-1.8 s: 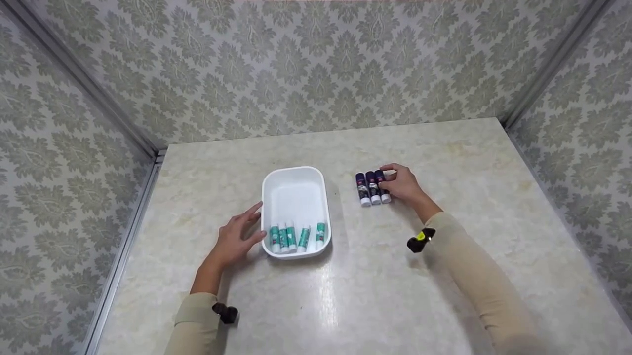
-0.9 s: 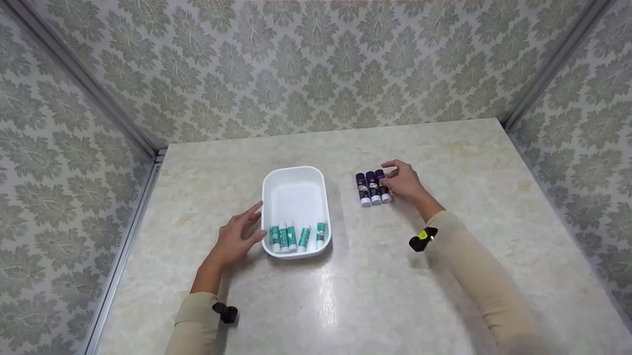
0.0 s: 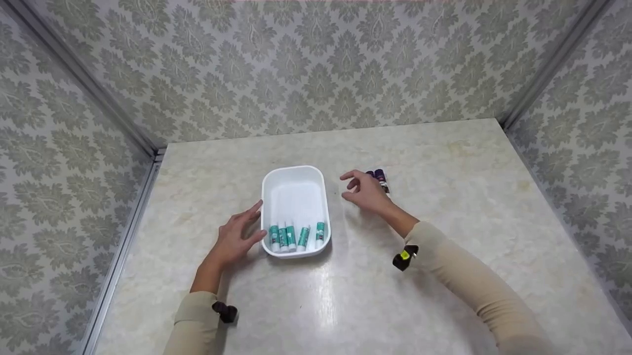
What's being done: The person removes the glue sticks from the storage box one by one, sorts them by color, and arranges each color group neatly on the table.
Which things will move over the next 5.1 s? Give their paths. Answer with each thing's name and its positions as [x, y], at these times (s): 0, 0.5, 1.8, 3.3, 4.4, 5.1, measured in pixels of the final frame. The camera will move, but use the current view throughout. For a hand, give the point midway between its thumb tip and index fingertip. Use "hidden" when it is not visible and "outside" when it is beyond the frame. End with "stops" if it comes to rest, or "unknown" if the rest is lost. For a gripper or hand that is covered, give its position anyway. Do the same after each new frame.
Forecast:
green and white glue stick: [290, 236] [290, 236] [290, 236] [289, 239] [289, 231] [306, 212]
right hand: [335, 185] [309, 192] [278, 220] [281, 233] [278, 222] [294, 205]

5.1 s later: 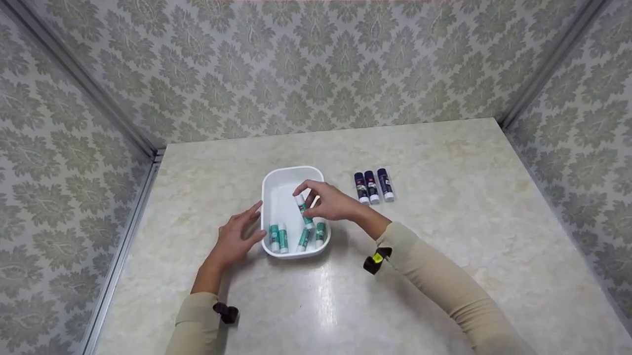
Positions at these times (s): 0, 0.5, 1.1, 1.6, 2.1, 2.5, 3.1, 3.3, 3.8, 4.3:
green and white glue stick: [305, 212] [325, 203] [352, 204] [368, 214] [371, 224] stops
right hand: [294, 205] [314, 197] [342, 195] [357, 206] [359, 214] [360, 216] [360, 215] [358, 213] [340, 206] [313, 209]

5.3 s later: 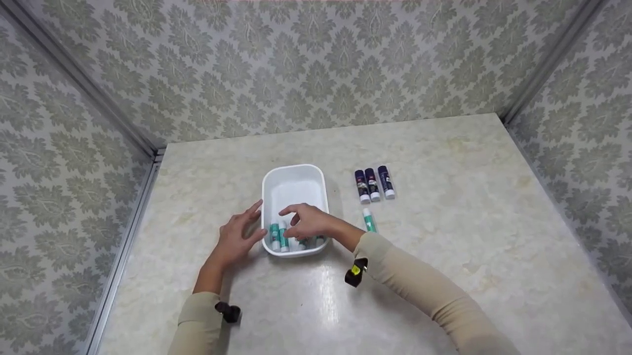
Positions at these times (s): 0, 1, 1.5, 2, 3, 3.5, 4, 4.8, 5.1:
green and white glue stick: [283, 237] [284, 237] [284, 238] [285, 238] [290, 227] [312, 213] [339, 205] [378, 207] [381, 215]
right hand: [276, 224] [275, 231] [276, 232] [277, 232] [279, 219] [300, 205] [325, 195] [366, 197] [369, 205]

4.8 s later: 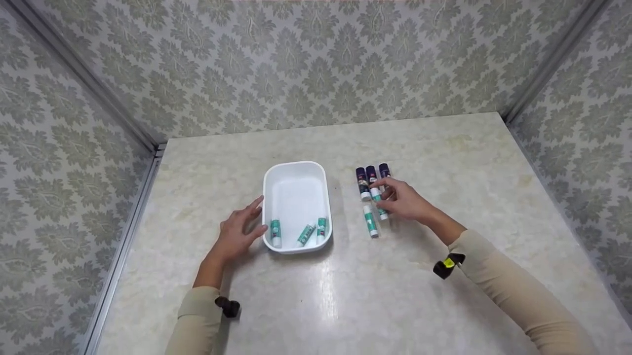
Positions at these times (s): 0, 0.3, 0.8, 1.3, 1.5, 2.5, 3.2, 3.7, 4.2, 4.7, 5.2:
green and white glue stick: [379, 204] [382, 212] [380, 220] stops
right hand: [367, 194] [370, 202] [368, 209] [368, 209] [368, 208] [335, 200] [293, 206] [280, 210] [273, 219] [272, 224] [273, 228]

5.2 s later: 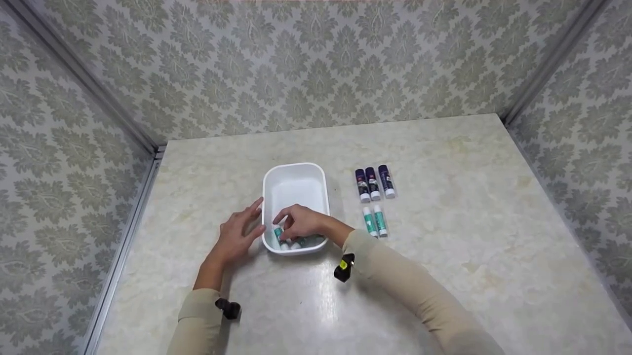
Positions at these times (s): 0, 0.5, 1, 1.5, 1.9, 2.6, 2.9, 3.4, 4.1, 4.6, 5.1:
green and white glue stick: [279, 236] [282, 235] [282, 235] [283, 231] [288, 228] [303, 219] [317, 214] [338, 210] [371, 214] [387, 214] [388, 218]
right hand: [273, 230] [274, 230] [274, 229] [274, 225] [277, 221] [291, 212] [305, 205] [325, 201] [359, 204] [375, 204] [376, 209]

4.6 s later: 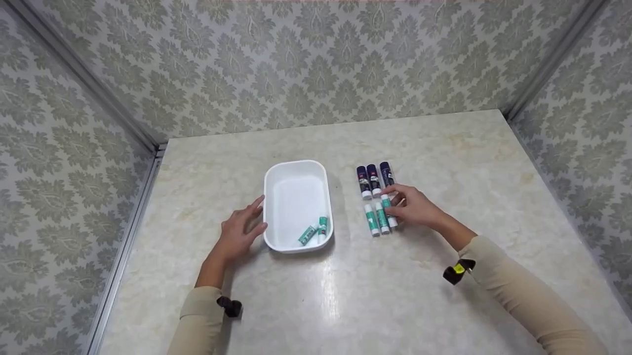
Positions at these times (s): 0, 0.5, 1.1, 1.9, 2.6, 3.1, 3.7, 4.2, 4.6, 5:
right hand: [377, 201] [378, 206] [377, 207] [369, 197] [321, 206] [296, 213] [282, 223] [282, 217] [279, 219] [277, 225]

